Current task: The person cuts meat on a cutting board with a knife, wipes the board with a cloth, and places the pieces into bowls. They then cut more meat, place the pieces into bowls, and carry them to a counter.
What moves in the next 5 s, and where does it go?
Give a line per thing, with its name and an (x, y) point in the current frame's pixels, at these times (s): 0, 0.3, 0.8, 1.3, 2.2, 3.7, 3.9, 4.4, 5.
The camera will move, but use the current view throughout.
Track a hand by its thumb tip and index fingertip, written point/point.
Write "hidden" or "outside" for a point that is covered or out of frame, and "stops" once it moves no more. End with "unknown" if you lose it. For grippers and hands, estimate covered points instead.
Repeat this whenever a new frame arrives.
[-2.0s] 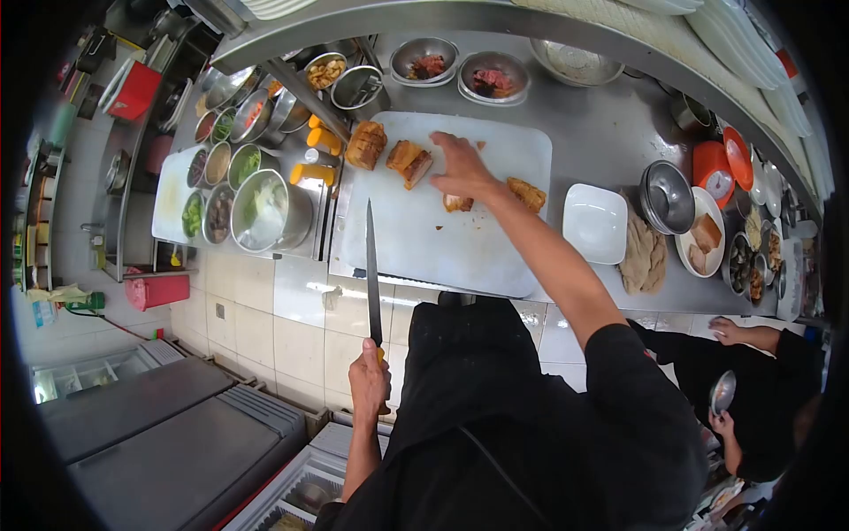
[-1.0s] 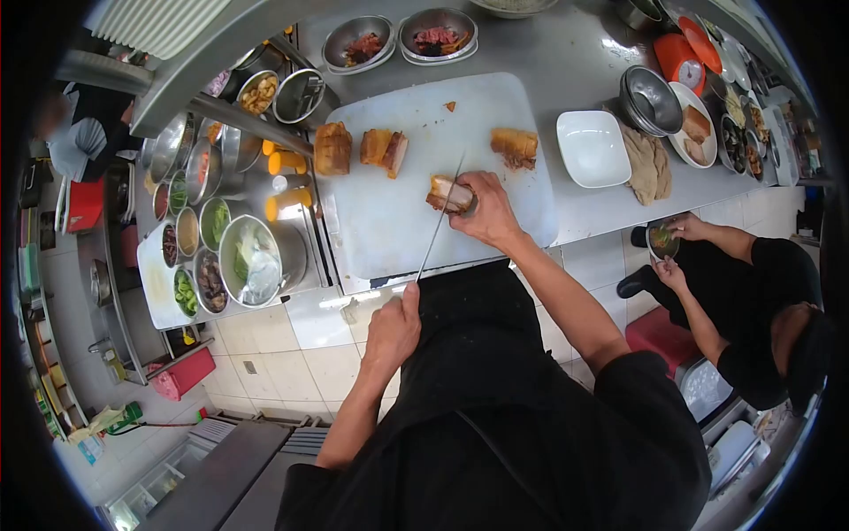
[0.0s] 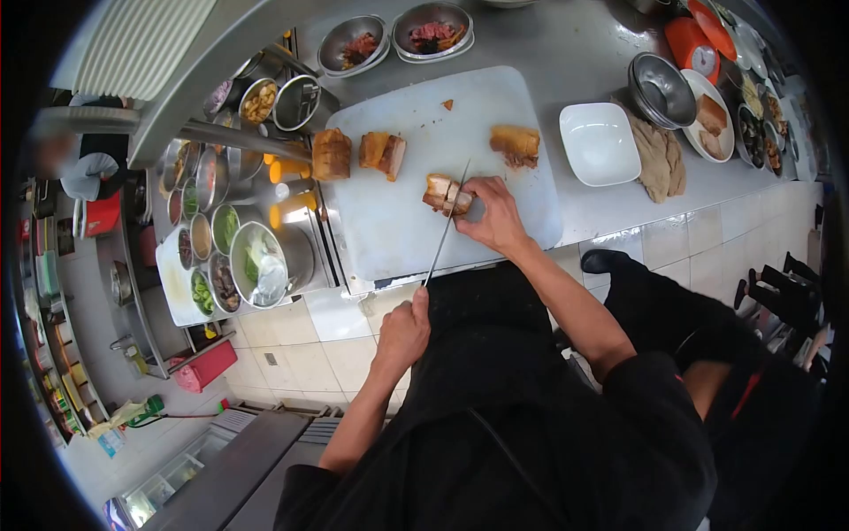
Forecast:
yellow-handled knife: (443, 236) (445, 234) (417, 226) (425, 222) (375, 265) (403, 240) (384, 237) (387, 254) (406, 247)
roast pork belly piece: (448, 195) (448, 196) (443, 194) (443, 194) (476, 206) stops
roast pork belly piece: (393, 157) (393, 157) (393, 157) (393, 157) (393, 157) (411, 198) stops
left hand: (421, 285)/(417, 316) (425, 276)/(424, 304) (397, 276)/(401, 306) (404, 271)/(404, 303) (365, 315)/(383, 341) (386, 289)/(393, 315) (369, 296)/(380, 323) (370, 300)/(379, 329) (385, 297)/(392, 325)
right hand: (462, 214)/(466, 187) (459, 215)/(464, 187) (441, 202)/(446, 170) (440, 202)/(442, 176) (411, 166)/(401, 152) (419, 217)/(417, 184) (413, 216)/(413, 176) (403, 211)/(404, 182) (428, 217)/(428, 188)

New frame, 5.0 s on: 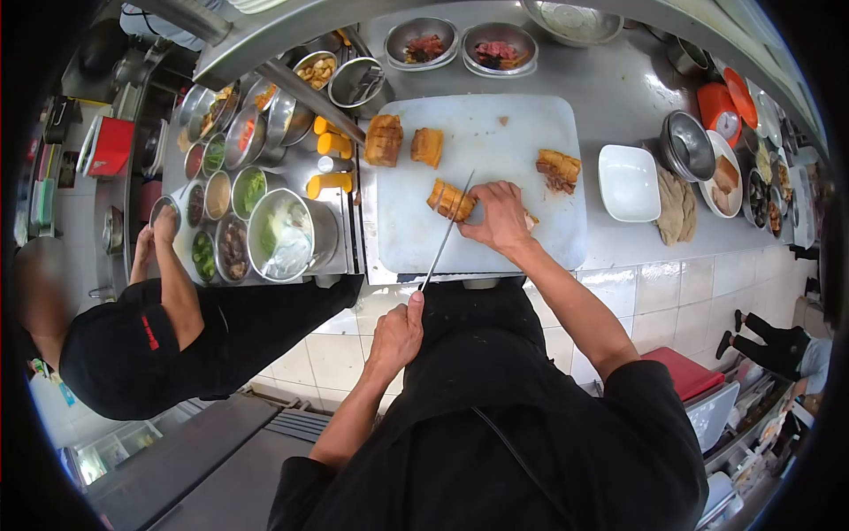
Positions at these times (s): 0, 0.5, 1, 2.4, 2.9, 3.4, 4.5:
yellow-handled knife: (443, 244) (447, 237) (389, 269) (417, 221) (417, 201) (410, 209) (428, 213)
roast pork belly piece: (451, 202) (450, 201) (447, 229) (457, 225) stops
roast pork belly piece: (427, 146) (427, 146) (427, 146) (435, 174) stops
left hand: (417, 289)/(412, 320) (422, 280)/(417, 312) (370, 319)/(383, 346) (393, 266)/(391, 300) (397, 243)/(398, 279) (390, 246)/(392, 285) (402, 252)/(405, 286)
right hand: (467, 220)/(473, 193) (463, 218)/(468, 193) (444, 234)/(439, 212) (441, 187)/(445, 159) (438, 187)/(444, 154) (430, 185)/(433, 156) (445, 188)/(447, 162)

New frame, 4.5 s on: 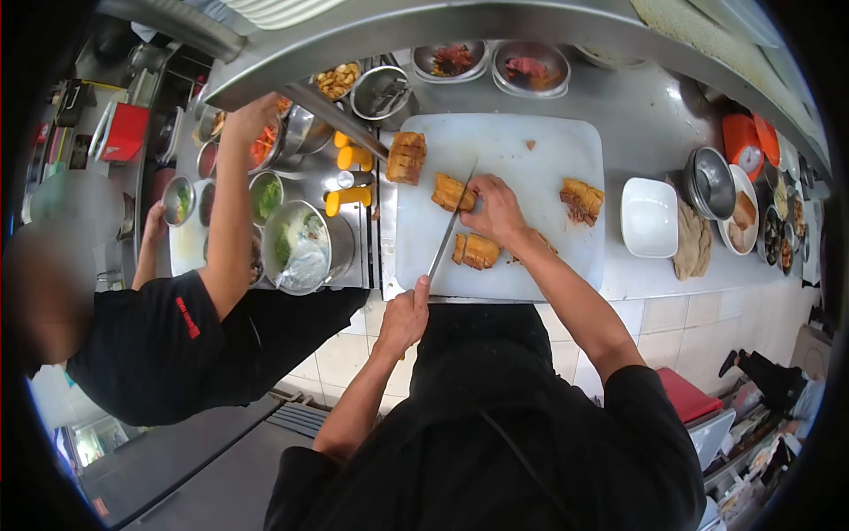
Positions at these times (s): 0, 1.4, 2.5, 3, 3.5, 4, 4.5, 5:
yellow-handled knife: (447, 232) (352, 224) stops
roast pork belly piece: (540, 244) (540, 244) (540, 244) (546, 256) (540, 253) (539, 252) (550, 242) (583, 204)
roast pork belly piece: (476, 251) (476, 251) (470, 257) (535, 253) (532, 251) (532, 251) (545, 242) (578, 204)
roast pork belly piece: (454, 194) (453, 193) (472, 252) (536, 249) (533, 248) (534, 247) (546, 239) (580, 203)
left hand: (420, 274)/(420, 305) (441, 203)/(441, 170) (458, 267)/(471, 234) (515, 255)/(536, 229) (524, 243)/(510, 221) (533, 246)/(528, 231) (540, 245)/(531, 218) (575, 207)/(556, 175)
right hand: (466, 211)/(471, 184) (466, 209)/(462, 185) (486, 269)/(485, 242) (540, 270)/(549, 235) (548, 261)/(562, 250) (543, 258)/(552, 247) (559, 252)/(569, 237) (596, 211)/(610, 195)

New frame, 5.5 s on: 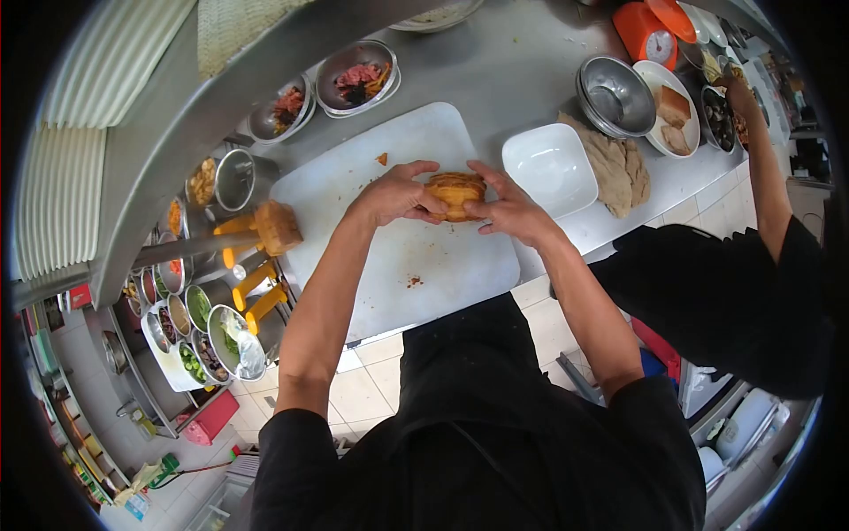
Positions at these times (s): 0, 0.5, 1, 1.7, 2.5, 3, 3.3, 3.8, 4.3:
roast pork belly piece: (455, 198) (455, 200) (457, 203) (545, 177) (549, 171) stops
roast pork belly piece: (454, 198) (455, 200) (456, 203) (545, 178) (549, 171) stops
roast pork belly piece: (455, 195) (455, 197) (456, 201) (544, 175) (549, 171) stops
chopped roast pork piece: (456, 186) (455, 190) (456, 194) (544, 171) (548, 168) stops
beige cloth: (616, 173) (616, 173) (616, 173) (616, 173) (616, 173) (608, 165) (628, 188) (481, 181) (427, 203)
left hand: (446, 203)/(437, 166) (446, 212)/(447, 174) (445, 218)/(456, 185) (541, 199)/(526, 148) (551, 199)/(523, 142) (540, 206)/(519, 152) (496, 214)/(476, 167) (350, 338)/(349, 331) (255, 362)/(257, 357)
right hand: (465, 204)/(473, 159) (464, 210)/(462, 173) (464, 222)/(453, 183) (555, 203)/(536, 148) (574, 192)/(554, 144) (604, 173)/(621, 153) (636, 185)/(644, 185) (488, 176)/(506, 160) (420, 226)/(429, 196)

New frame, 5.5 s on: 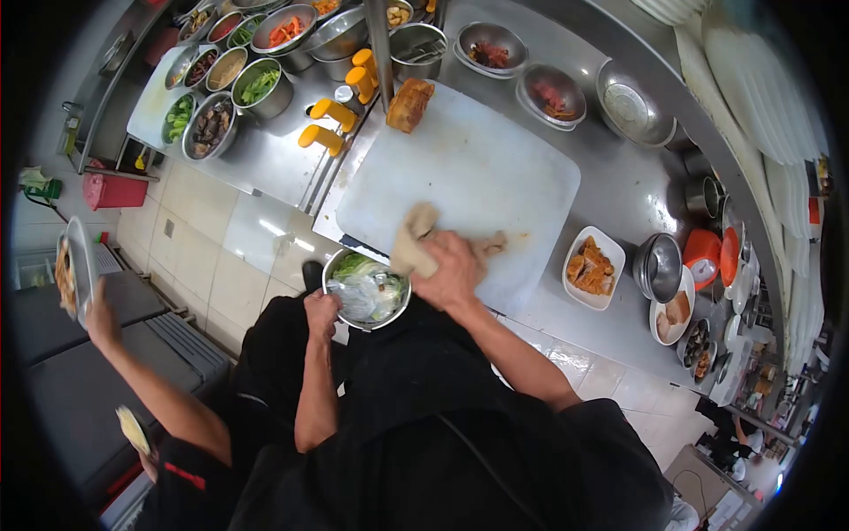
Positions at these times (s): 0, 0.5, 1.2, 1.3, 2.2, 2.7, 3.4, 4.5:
beige cloth: (427, 243) (533, 204) (459, 194) (488, 142) (557, 309) (624, 330) stops
steel pot of vegetable scraps: (367, 287) (389, 293) (378, 289) (368, 287) (262, 196) (278, 127) stops
steel bowl of minced meat on white dish: (490, 50) (490, 50) (490, 50) (490, 50) (490, 50) (490, 50) (490, 50) (492, 68)
steel bowl of minced meat on white dish: (550, 97) (550, 97) (550, 97) (550, 97) (550, 97) (550, 97) (552, 98) (569, 178)
left hand: (335, 297)/(339, 290) (357, 305)/(358, 296) (350, 303)/(351, 298) (340, 303)/(341, 297) (232, 229)/(233, 222) (248, 172)/(255, 167) (444, 131)/(440, 146) (462, 76)/(459, 86)
right hand: (414, 266)/(421, 239) (538, 195)/(534, 184) (458, 200)/(481, 170) (477, 150)/(498, 127) (566, 329)/(572, 294) (640, 324)/(653, 334) (559, 110)/(554, 120) (582, 220)/(575, 216)

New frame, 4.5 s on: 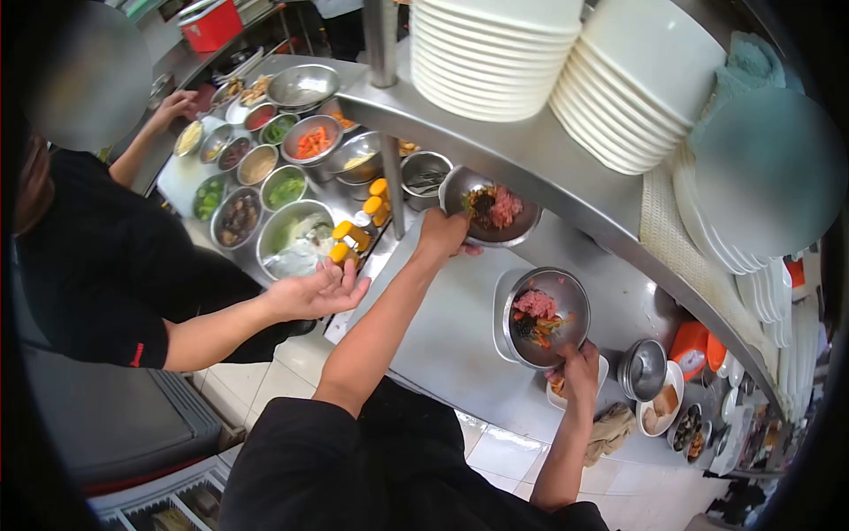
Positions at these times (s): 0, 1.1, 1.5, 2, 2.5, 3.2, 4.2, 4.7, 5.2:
yellow-handled knife: (344, 255) (344, 255) (344, 255) (344, 255) (338, 261) (340, 351) (363, 365) (359, 349) (436, 331)
thick roast pork block: (425, 246) (425, 246) (425, 246) (448, 236) (450, 241) (452, 298) stops
steel bowl of minced meat on white dish: (490, 207) (240, 189) (192, 109) (192, 109) hidden hidden hidden hidden hidden
steel bowl of minced meat on white dish: (544, 317) (320, 297) (268, 253) (180, 170) (180, 170) hidden hidden hidden hidden
white square dish: hidden hidden hidden hidden hidden hidden (803, 329) (611, 315) (594, 312)
left hand: (464, 215)/(460, 222) (221, 207)/(236, 216) (167, 261)/(189, 260) (326, 280)/(319, 260) (341, 243)/(336, 231) (291, 390)/(289, 377) (343, 415)/(339, 418) (330, 384)/(333, 418) (402, 370)/(390, 396)
right hand: (561, 343)/(557, 338) (367, 299)/(373, 300) (292, 267)/(316, 264) (475, 237)/(474, 206) (457, 250)/(459, 224) (746, 299)/(778, 297) unknown

